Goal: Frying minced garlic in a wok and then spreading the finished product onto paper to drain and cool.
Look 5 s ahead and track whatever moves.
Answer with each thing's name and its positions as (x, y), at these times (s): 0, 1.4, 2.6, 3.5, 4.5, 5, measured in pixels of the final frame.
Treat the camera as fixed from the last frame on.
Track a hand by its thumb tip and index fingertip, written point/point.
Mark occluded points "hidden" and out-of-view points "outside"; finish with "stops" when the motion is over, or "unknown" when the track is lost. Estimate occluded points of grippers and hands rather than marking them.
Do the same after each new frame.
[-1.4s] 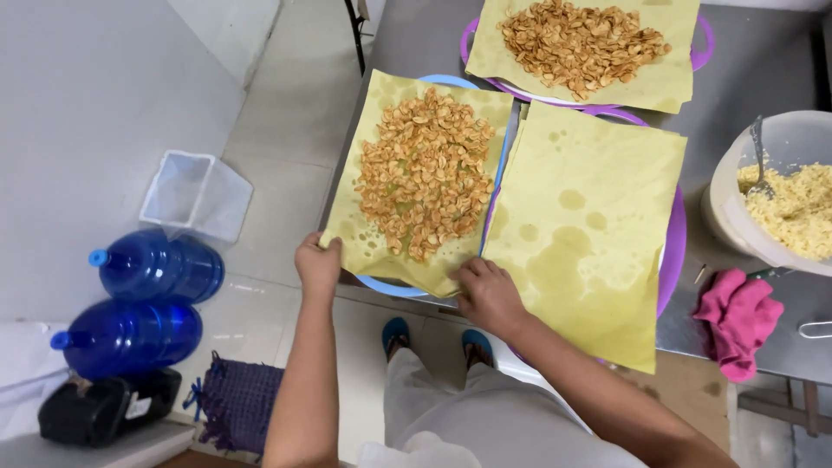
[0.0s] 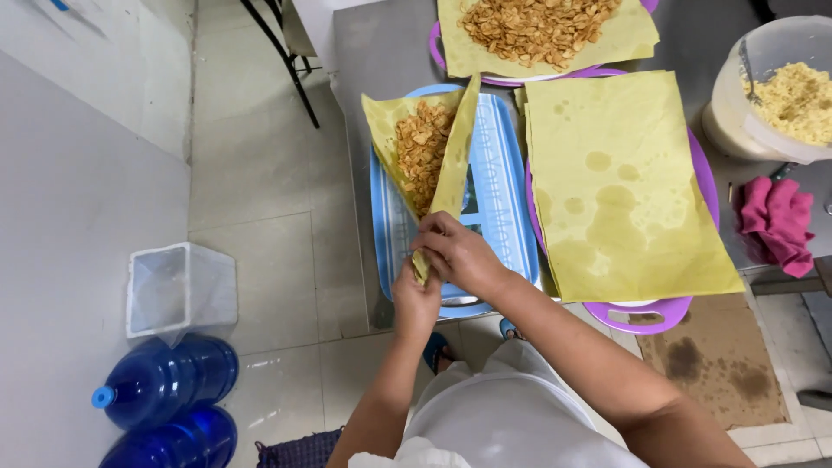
oil-stained yellow paper sheet: (426, 162) (439, 173) outside outside (452, 106) (445, 195)
batch of fried garlic chips: (422, 149) (429, 165) hidden hidden hidden hidden
left hand: (431, 265)/(427, 257) (418, 275)/(410, 257) outside outside (360, 122)/(355, 118) (384, 289)/(372, 282)
right hand: (424, 246)/(418, 249) (490, 97)/(479, 97) (580, 54)/(586, 40) (522, 43)/(521, 49) (538, 59)/(554, 61) (496, 121)/(483, 121)

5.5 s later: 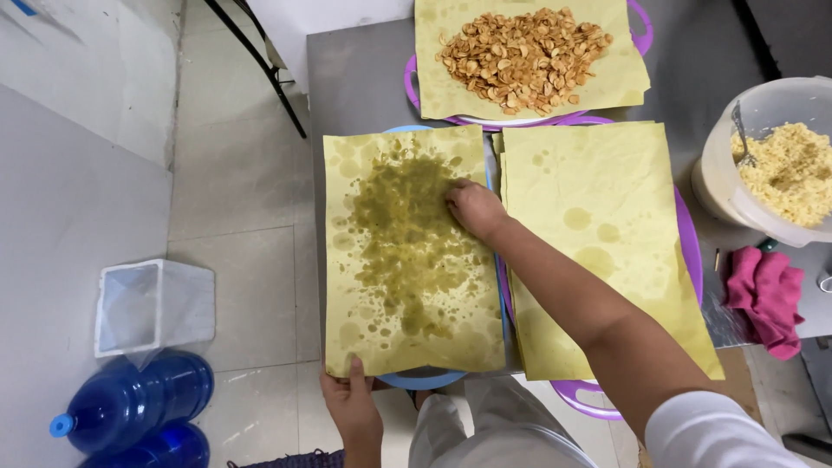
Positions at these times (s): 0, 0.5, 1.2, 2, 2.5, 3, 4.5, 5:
oil-stained yellow paper sheet: (411, 250) (410, 259) (361, 212) (397, 259) (396, 252) (410, 260) (410, 238) (410, 238)
left hand: (351, 359)/(336, 349) (356, 353)/(339, 343) (305, 323)/(304, 274) (488, 388)/(490, 339) (341, 353)/(308, 332) (334, 346)/(324, 322) unknown
right hand: (452, 202)/(447, 205) (486, 114)/(485, 122) (493, 190)/(490, 174) (489, 302)/(502, 273) (456, 310)/(471, 265) (484, 305)/(477, 273) (526, 55)/(526, 42) (513, 89)/(507, 79)

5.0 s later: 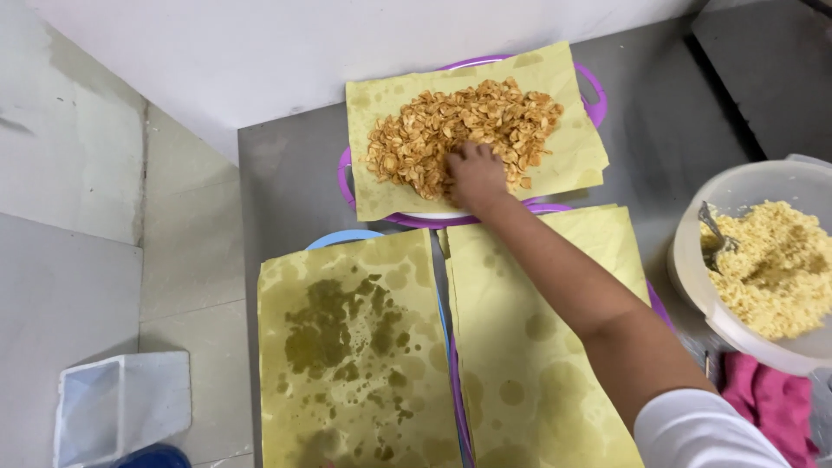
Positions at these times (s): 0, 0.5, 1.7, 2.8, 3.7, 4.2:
pink cloth: (767, 406) (767, 406) outside outside outside outside
right hand: (459, 176)/(453, 164) (523, 181)/(529, 155) (818, 466)/outside outside outside outside

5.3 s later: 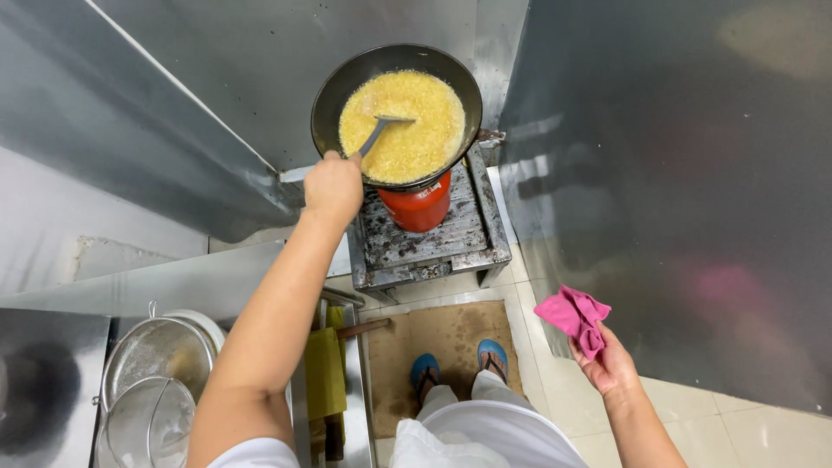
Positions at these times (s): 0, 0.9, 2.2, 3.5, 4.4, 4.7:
pink cloth: (575, 317) (574, 320) (575, 333) (566, 335) (573, 345) (578, 350)
gray slotted spatula: (374, 135) (393, 149) (390, 156) (354, 174) (370, 154) (375, 132)
left hand: (342, 183)/(355, 162) (362, 200)/(376, 176) (348, 207)/(370, 178) (321, 223)/(335, 211) (335, 203)/(353, 184) (350, 181)/(360, 158)
right hand: (595, 320)/(587, 319) (595, 323)/(586, 321) (595, 335)/(586, 334) (585, 334)/(577, 334) (593, 344)/(585, 346) (599, 350)/(591, 350)

